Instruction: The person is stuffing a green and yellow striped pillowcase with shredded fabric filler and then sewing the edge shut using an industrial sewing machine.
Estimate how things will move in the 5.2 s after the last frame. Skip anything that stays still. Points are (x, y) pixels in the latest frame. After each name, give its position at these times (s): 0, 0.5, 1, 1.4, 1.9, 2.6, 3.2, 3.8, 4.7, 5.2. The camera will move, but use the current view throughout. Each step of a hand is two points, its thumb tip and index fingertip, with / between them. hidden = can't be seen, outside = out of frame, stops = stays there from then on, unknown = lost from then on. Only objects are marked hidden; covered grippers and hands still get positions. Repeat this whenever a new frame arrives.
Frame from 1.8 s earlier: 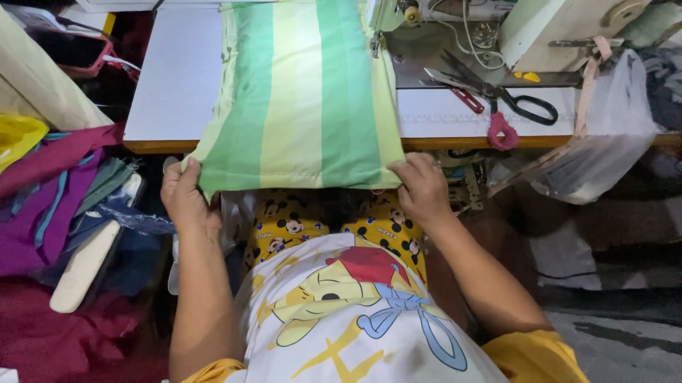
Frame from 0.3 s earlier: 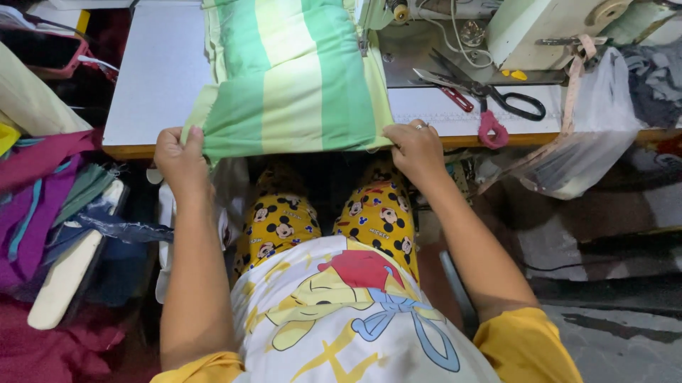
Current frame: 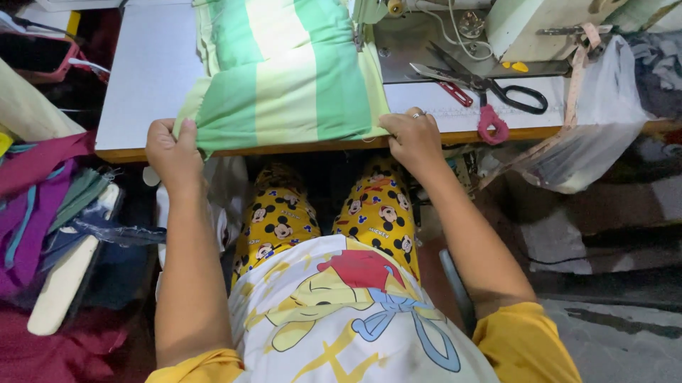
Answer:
green and yellow striped pillowcase: (286, 62) (281, 61) (277, 42) (278, 36) (284, 32) outside (266, 3) stops
left hand: (180, 120)/(179, 125) (182, 109)/(179, 122) (177, 82)/(172, 91) (186, 86)/(179, 88) (223, 19)/(195, 23) outside (348, 51)/(344, 50) (353, 47)/(344, 48) (356, 54)/(367, 50) (340, 48)/(349, 47)
right hand: (392, 137)/(380, 125) (394, 131)/(375, 117) (386, 114)/(367, 101) (384, 106)/(364, 93) (383, 104)/(365, 92) (381, 96)/(364, 86) (383, 79)/(380, 66) (369, 57)/(366, 39) (395, 37)/(382, 53) (379, 55)/(370, 44)

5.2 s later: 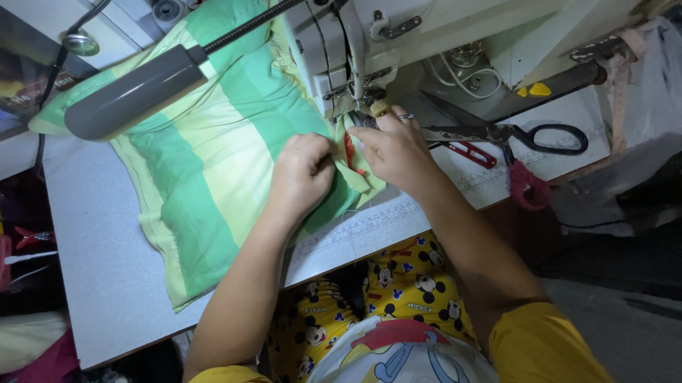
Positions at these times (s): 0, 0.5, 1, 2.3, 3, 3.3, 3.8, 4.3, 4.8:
green and yellow striped pillowcase: (218, 147) (221, 144) (222, 147) (221, 148) (221, 144) (219, 145) (217, 128) (216, 129) (212, 122)
left hand: (327, 159)/(338, 158) (331, 151)/(343, 149) (359, 171)/(353, 146) (348, 204)/(350, 200) (342, 172)/(340, 151) (358, 180)/(339, 144) (348, 176)/(341, 146) (332, 168)/(340, 160) (324, 157)/(335, 148)
right hand: (373, 142)/(357, 132) (361, 160)/(353, 155) (391, 163)/(376, 154) (378, 196)/(366, 183) (382, 197)/(372, 197) (379, 194)/(368, 192) (370, 169)/(360, 168) (369, 169)/(360, 166) (360, 168)/(355, 159)

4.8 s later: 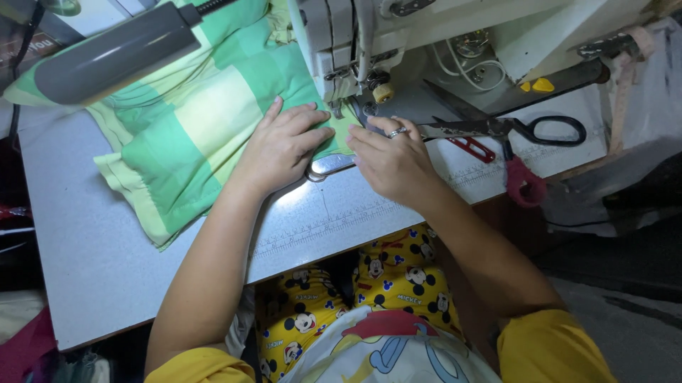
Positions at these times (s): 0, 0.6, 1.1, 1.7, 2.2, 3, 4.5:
green and yellow striped pillowcase: (202, 98) (207, 93) (211, 95) (210, 107) (183, 154) (226, 256) (211, 252)
left hand: (320, 142)/(331, 133) (316, 131)/(327, 122) (173, 113)/(137, 88) (115, 95)/(96, 68) outside (43, 297)/(22, 303) (339, 166)/(339, 140)
right hand: (357, 155)/(352, 146) (351, 154)/(350, 130) (351, 153)/(346, 127) (346, 161)/(341, 131) (243, 243)/(240, 223) (385, 237)/(393, 239) (355, 158)/(352, 143)

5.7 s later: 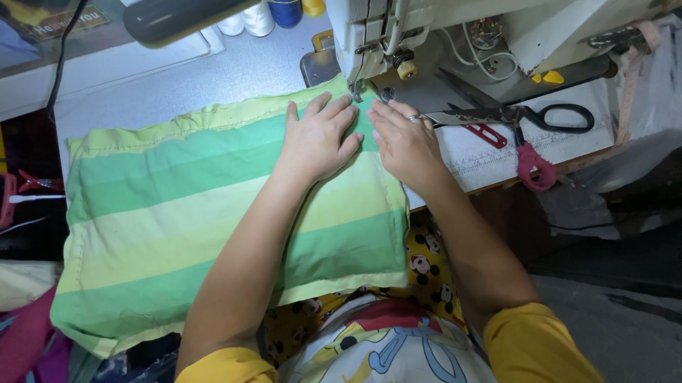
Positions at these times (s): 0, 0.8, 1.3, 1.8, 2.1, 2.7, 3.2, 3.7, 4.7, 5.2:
left hand: (357, 136)/(355, 112) (356, 120)/(351, 92) (359, 122)/(351, 94) (357, 125)/(349, 104) (356, 125)/(348, 103) (357, 132)/(349, 115) (354, 129)/(352, 99) (353, 138)/(352, 106) (352, 139)/(354, 113) (353, 139)/(357, 114)
right hand: (375, 134)/(370, 120) (386, 131)/(377, 120) (599, 64)/(615, 36) (598, 57)/(614, 30) (606, 57)/(606, 45) (590, 61)/(590, 67) (637, 35)/(638, 20) outside unknown

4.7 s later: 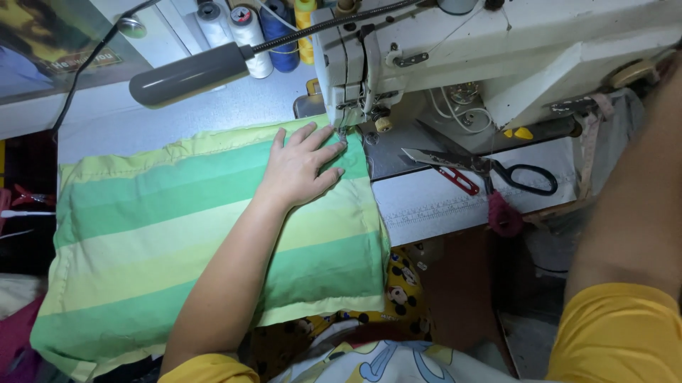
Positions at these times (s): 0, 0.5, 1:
left hand: (338, 171)/(342, 147) (339, 170)/(345, 148) (328, 189)/(336, 164)

